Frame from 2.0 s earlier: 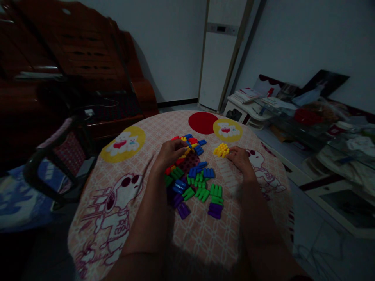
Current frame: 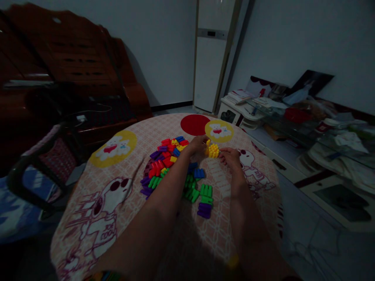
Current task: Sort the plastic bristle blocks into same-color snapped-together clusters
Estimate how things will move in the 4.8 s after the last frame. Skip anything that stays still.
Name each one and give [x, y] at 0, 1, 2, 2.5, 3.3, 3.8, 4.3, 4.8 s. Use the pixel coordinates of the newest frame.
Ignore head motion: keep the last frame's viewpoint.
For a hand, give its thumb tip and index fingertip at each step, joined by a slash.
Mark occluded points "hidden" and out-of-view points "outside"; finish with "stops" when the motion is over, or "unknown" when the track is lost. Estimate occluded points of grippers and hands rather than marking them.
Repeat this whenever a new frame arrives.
yellow bristle block: [208, 143] [205, 158] [206, 158] [206, 155] hidden hidden hidden hidden
yellow bristle block: hidden hidden [199, 153] [196, 151] [207, 153] hidden hidden hidden
yellow bristle block: [173, 159] [173, 159] [173, 159] [173, 159] [173, 159] [173, 159] [176, 158] [198, 147]
left hand: [203, 147]/[209, 142] [185, 146]/[186, 145] [194, 153]/[194, 151] [192, 150]/[192, 148] [204, 155]/[207, 152] [201, 155]/[203, 149] [176, 163]/[178, 161] [197, 149]/[195, 148]
right hand: [221, 153]/[220, 151] [221, 154]/[220, 151] [209, 158]/[206, 154] [205, 157]/[204, 155] [225, 145]/[223, 144] [227, 147]/[224, 147] stops

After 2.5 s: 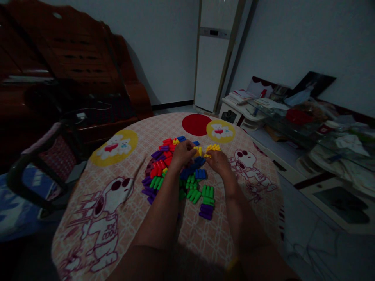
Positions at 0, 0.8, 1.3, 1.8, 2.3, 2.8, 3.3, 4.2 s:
yellow bristle block: [198, 151] [209, 153] hidden hidden hidden hidden hidden hidden
yellow bristle block: [176, 159] [176, 159] [176, 159] [178, 158] [200, 147] [207, 150] hidden hidden
yellow bristle block: [176, 141] [176, 141] [176, 141] [176, 141] [176, 141] [176, 141] [187, 146] [210, 157]
left hand: [194, 151]/[194, 148] [205, 156]/[209, 153] [203, 155]/[205, 150] [177, 162]/[179, 160] [199, 149]/[197, 148] [205, 150]/[204, 150] [180, 142]/[180, 140] [208, 157]/[210, 154]
right hand: [207, 157]/[205, 156] [228, 145]/[225, 144] [229, 147]/[226, 147] stops

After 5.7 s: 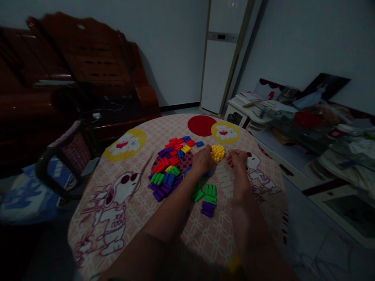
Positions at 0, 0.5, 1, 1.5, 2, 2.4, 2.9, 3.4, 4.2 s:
yellow bristle block: [169, 168] [173, 166] [177, 163] [182, 161] [203, 150] [226, 154] [222, 155] hidden hidden
yellow bristle block: [186, 148] [186, 148] [186, 148] [186, 148] [186, 148] [186, 148] [186, 148] [188, 147] [192, 154]
left hand: [212, 161]/[210, 152] [165, 166]/[168, 167] [171, 170]/[174, 170] [183, 162]/[182, 162] [199, 155]/[195, 151] [193, 155]/[192, 152] [184, 149]/[183, 146] [189, 157]/[192, 155] [193, 159]/[191, 152]
right hand: [229, 151]/[229, 153] [229, 151]/[229, 153] [229, 152]/[229, 153] [230, 147]/[230, 149] [201, 153]/[202, 152] [229, 156]/[228, 155] [226, 157]/[222, 155] [234, 149]/[231, 147] [208, 152]/[206, 151]

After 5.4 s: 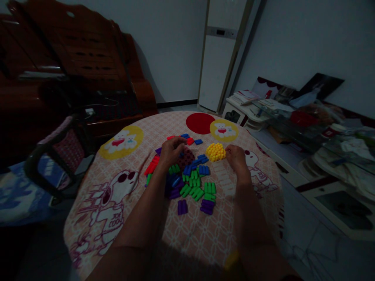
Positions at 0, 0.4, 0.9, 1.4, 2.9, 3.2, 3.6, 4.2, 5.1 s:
blue bristle block: [175, 182] [175, 182] [175, 182] [175, 182] [244, 149] stops
blue bristle block: [185, 136] [185, 136] [185, 136] [185, 136] [185, 136] [185, 136] [185, 136] [186, 140] [221, 144]
left hand: [184, 145]/[187, 142] [167, 143]/[168, 140] [162, 145]/[162, 143] [163, 147]/[163, 146] [160, 147]/[160, 146] [158, 145]/[158, 143] [177, 142]/[179, 139] [184, 142]/[188, 136] [205, 146]/[204, 142]
right hand: [228, 152]/[224, 152] [228, 149]/[224, 147] [224, 146]/[221, 146] [207, 161]/[204, 163] [244, 152]/[244, 145] [243, 151]/[246, 142] [248, 148]/[249, 141] [242, 144]/[240, 139] [226, 144]/[228, 144]

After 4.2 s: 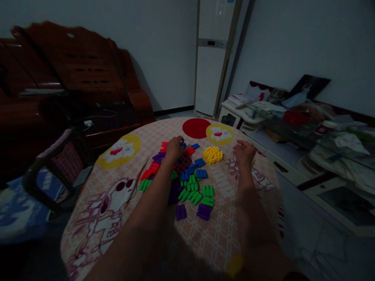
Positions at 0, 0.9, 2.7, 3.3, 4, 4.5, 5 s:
blue bristle block: [183, 145] [216, 147] hidden [240, 150] stops
blue bristle block: hidden hidden [185, 175] [183, 165] [187, 161] [193, 151] [197, 155]
left hand: [181, 147]/[184, 141] [200, 150]/[200, 146] [174, 148]/[173, 147] [182, 161]/[185, 157] [184, 164]/[184, 164] [194, 155]/[193, 154] [195, 161]/[193, 162]
right hand: [237, 146]/[235, 141] [221, 146]/[223, 146] unknown

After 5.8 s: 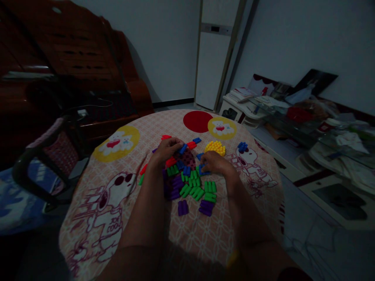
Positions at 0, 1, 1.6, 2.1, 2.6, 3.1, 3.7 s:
blue bristle block: [202, 169] [238, 149] stops
blue bristle block: [200, 156] [200, 156] [200, 156] [200, 156] [199, 157] [203, 148] [243, 156]
right hand: [203, 170]/[202, 167] [237, 154]/[238, 156] [238, 152]/[240, 154] [206, 152]/[206, 154] [200, 160]/[200, 158] [205, 149]/[205, 150] [245, 152]/[243, 153]

